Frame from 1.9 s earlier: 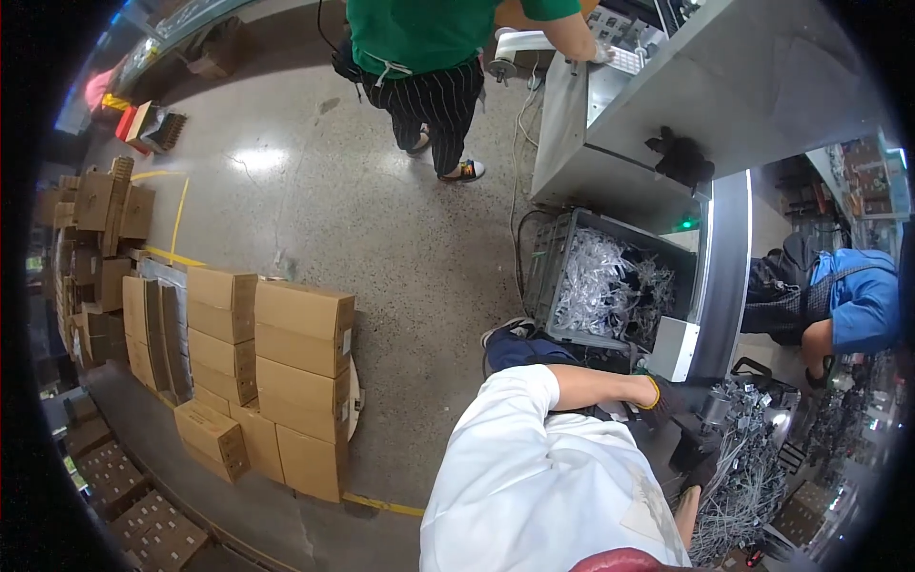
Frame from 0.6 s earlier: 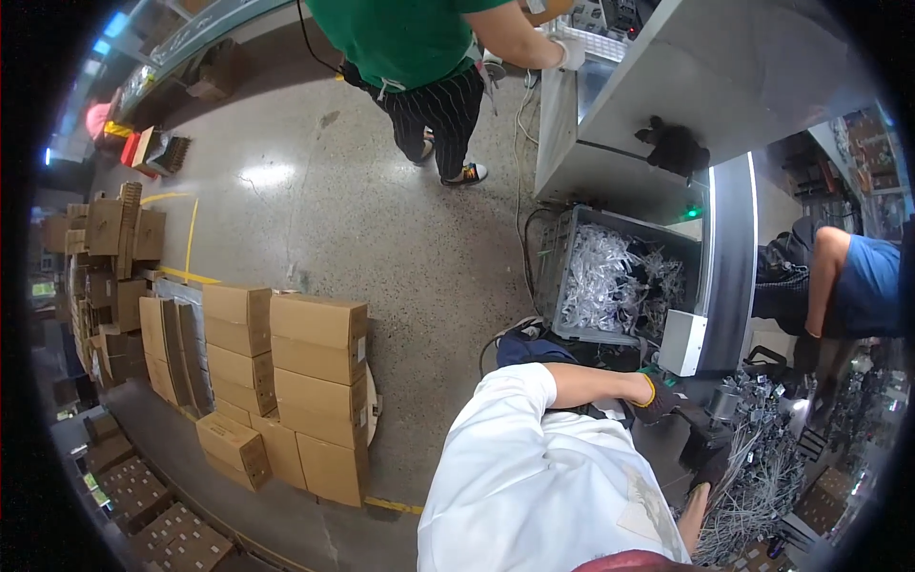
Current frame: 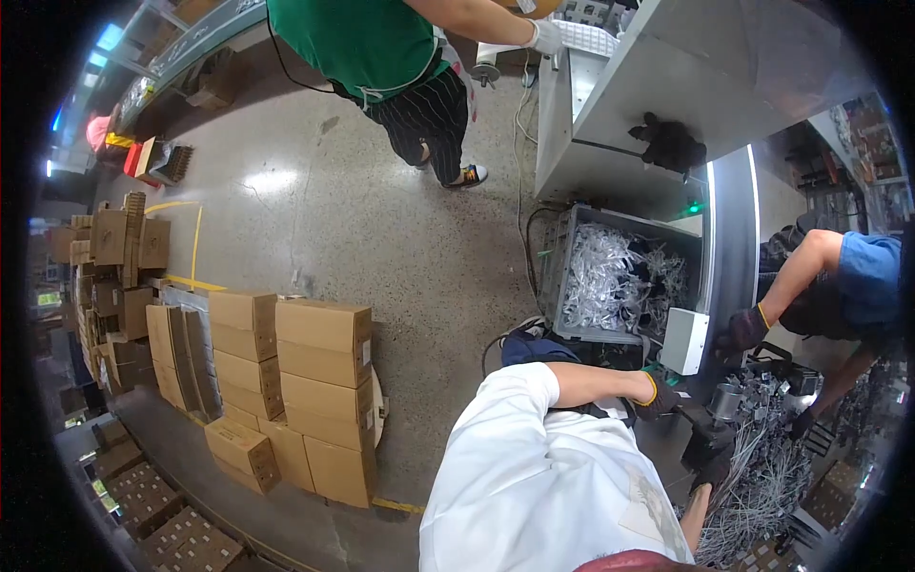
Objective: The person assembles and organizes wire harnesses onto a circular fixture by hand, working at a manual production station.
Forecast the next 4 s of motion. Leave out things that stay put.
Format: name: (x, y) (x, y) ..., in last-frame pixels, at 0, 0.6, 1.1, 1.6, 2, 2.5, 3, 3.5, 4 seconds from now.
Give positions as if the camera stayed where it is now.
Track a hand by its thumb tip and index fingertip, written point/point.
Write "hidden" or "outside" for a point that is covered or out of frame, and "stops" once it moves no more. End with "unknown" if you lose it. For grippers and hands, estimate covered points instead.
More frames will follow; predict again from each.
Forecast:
white wire harness with metal terminal: hidden hidden hidden (738, 331) (725, 316) (779, 334) stops
white wire harness with metal terminal: hidden hidden hidden hidden hidden hidden (733, 409) (738, 437) (701, 437)
left hand: (651, 412)/(676, 406) (647, 411)/(662, 405) (655, 410)/(669, 409) (720, 328)/(726, 308) (718, 304)/(723, 279) (746, 323)/(745, 317) (724, 415)/(739, 408) (726, 442)/(740, 426) (686, 432)/(699, 423)
right hand: (697, 484)/(710, 469) (711, 422)/(718, 411) (716, 370)/(720, 364) (718, 441)/(704, 443) (715, 441)/(700, 445) (715, 431)/(706, 431) (726, 432)/(712, 429) (719, 426)/(711, 426) (711, 457)/(694, 446)

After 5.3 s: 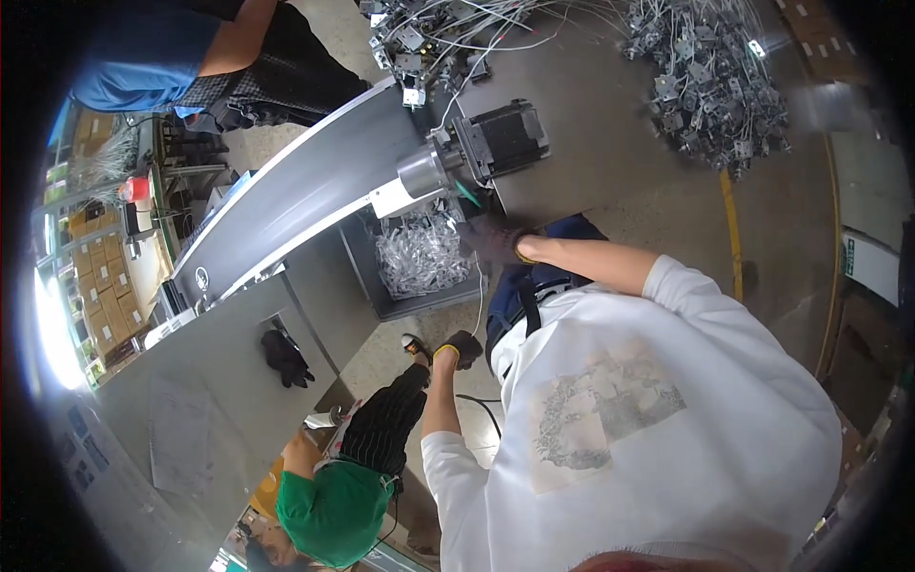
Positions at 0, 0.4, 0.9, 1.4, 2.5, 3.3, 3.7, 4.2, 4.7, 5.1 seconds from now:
white wire harness with metal terminal: (479, 286) (443, 202) (325, 276) (363, 338) (450, 222) (215, 58) (308, 153) (264, 130) stops
white wire harness with metal terminal: hidden hidden hidden hidden hidden hidden hidden hidden (444, 128) (438, 102)
left hand: (465, 359)/(466, 358) (484, 213)/(482, 207) (456, 181)/(445, 165) (475, 198)/(399, 166) (437, 186)/(420, 168) (423, 147)/(406, 135) (351, 161)/(349, 162) (385, 153)/(376, 144) (450, 141)/(443, 117) (429, 132)/(425, 108)
right hand: (451, 225)/(464, 253) (466, 220)/(479, 215) (497, 188)/(493, 180) (429, 245)/(359, 204) (500, 105)/(490, 107) (457, 138)/(451, 137) (457, 127)/(442, 116) (468, 127)/(458, 116) (470, 135)/(454, 128) (461, 146)/(452, 137)

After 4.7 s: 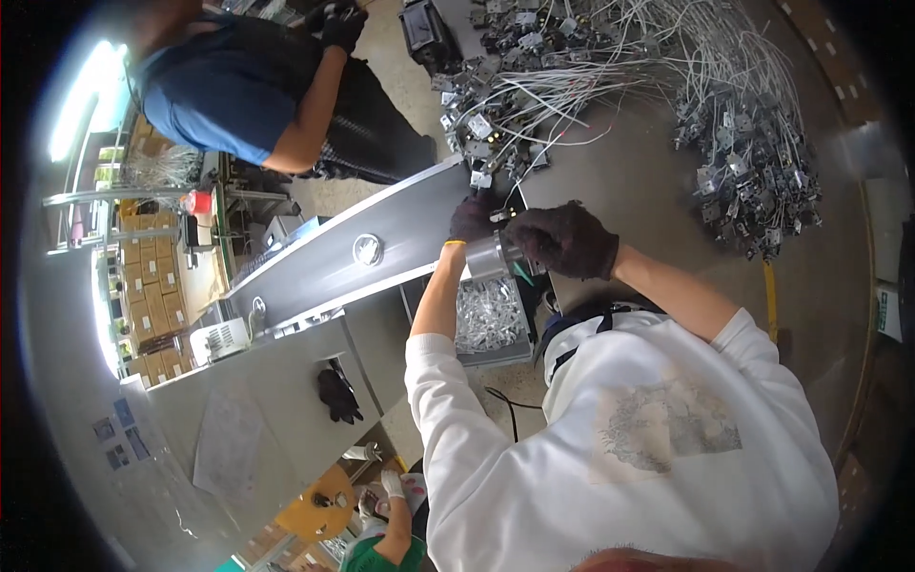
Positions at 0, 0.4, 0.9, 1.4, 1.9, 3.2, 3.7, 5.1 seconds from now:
white wire harness with metal terminal: (503, 209) (514, 179) (515, 301) (516, 375) (518, 386) (416, 355) (547, 299) (488, 251)
left hand: (508, 222)/(503, 197) (491, 216)/(488, 191) (495, 359)/(491, 344) (524, 416)/(528, 407) (516, 410)/(516, 409) (480, 289)/(466, 274) (540, 354)/(516, 312) (497, 266)/(500, 252)
right hand: (529, 238)/(516, 230) (522, 248)/(514, 238) (527, 312)/(507, 310) (499, 312)/(509, 336) (501, 298)/(512, 327) (516, 309)/(506, 268) (520, 344)/(493, 284) (524, 210)/(509, 206)

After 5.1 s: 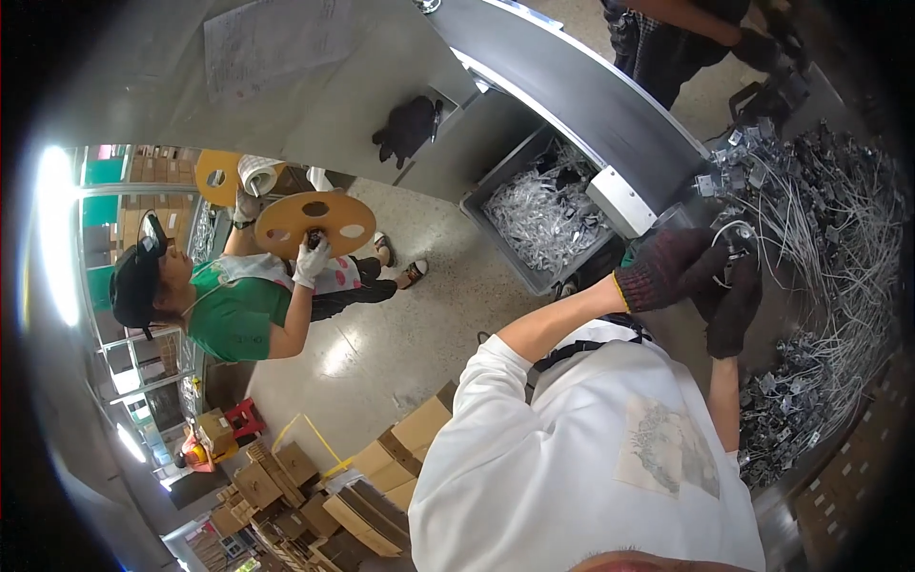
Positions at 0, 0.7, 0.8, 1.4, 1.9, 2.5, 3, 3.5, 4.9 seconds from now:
white wire harness with metal terminal: (735, 246) (725, 228) (723, 227) (678, 146) (772, 147) (772, 147) (772, 147) (772, 147) hidden
left hand: (721, 257)/(719, 251) (713, 242)/(710, 235) (711, 240)/(710, 234) (629, 136)/(621, 142) (614, 85)/(609, 78) (729, 209)/(738, 187) (740, 191)/(738, 167) (749, 197)/(739, 164) (534, 287)/(538, 271)
right hand: (750, 258)/(735, 238) (738, 241)/(723, 226) (739, 240)/(723, 225) (718, 249)/(708, 229) (702, 251)/(695, 232) (704, 255)/(700, 237) (700, 254)/(696, 236) (766, 232)/(734, 218) (774, 218)/(774, 225)

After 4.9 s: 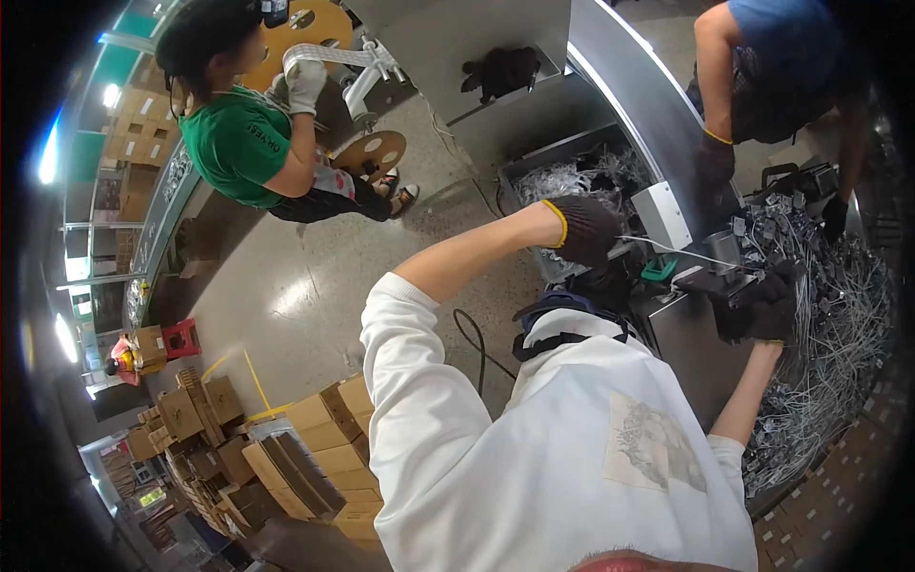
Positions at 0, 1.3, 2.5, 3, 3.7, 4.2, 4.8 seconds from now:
white wire harness with metal terminal: (672, 250) (655, 258) (654, 278) (729, 248) (771, 245) (795, 289) (802, 303)
left hand: (595, 259)/(598, 247) (565, 257)/(559, 253) (571, 285)/(568, 282) (700, 296)/(714, 286) (744, 302)/(767, 247) (761, 317)/(782, 292) (760, 269)/(762, 256)
right hand: (787, 272)/(788, 276) (792, 299)/(788, 281) (680, 265)/(658, 269) (720, 307)/(712, 299) (724, 264)/(769, 222) (776, 300)/(755, 275) (789, 304)/(772, 289)

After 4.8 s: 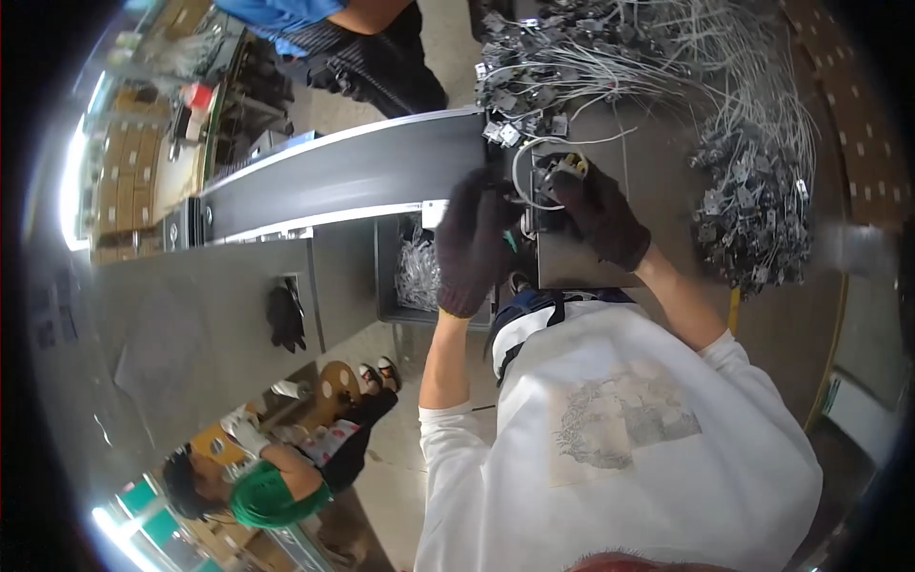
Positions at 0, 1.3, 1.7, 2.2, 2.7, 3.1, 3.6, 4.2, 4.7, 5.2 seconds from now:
white wire harness with metal terminal: (548, 172) (251, 233) (251, 233) (251, 233) (251, 233) (251, 233) (251, 233) hidden hidden hidden
white wire harness with metal terminal: hidden (554, 151) (539, 196) (533, 300) (531, 280) (454, 311) (496, 281) (461, 211) (513, 257) (550, 208)
left hand: (499, 198)/(494, 176) (511, 153)/(518, 126) (480, 232)/(474, 218) (502, 364)/(502, 351) (443, 322)/(449, 301) (444, 359)/(441, 364) (506, 304)/(502, 306) (490, 231)/(489, 222) (528, 308)/(511, 249) (571, 246)/(555, 204)
right hand: (561, 165)/(541, 170) (555, 199)/(543, 183) (546, 229)/(522, 220) (574, 207)/(556, 229) (587, 171)/(570, 195) (460, 234)/(455, 258) (498, 249)/(500, 257) (545, 240)/(541, 227) (520, 302)/(497, 234) (582, 200)/(548, 245)

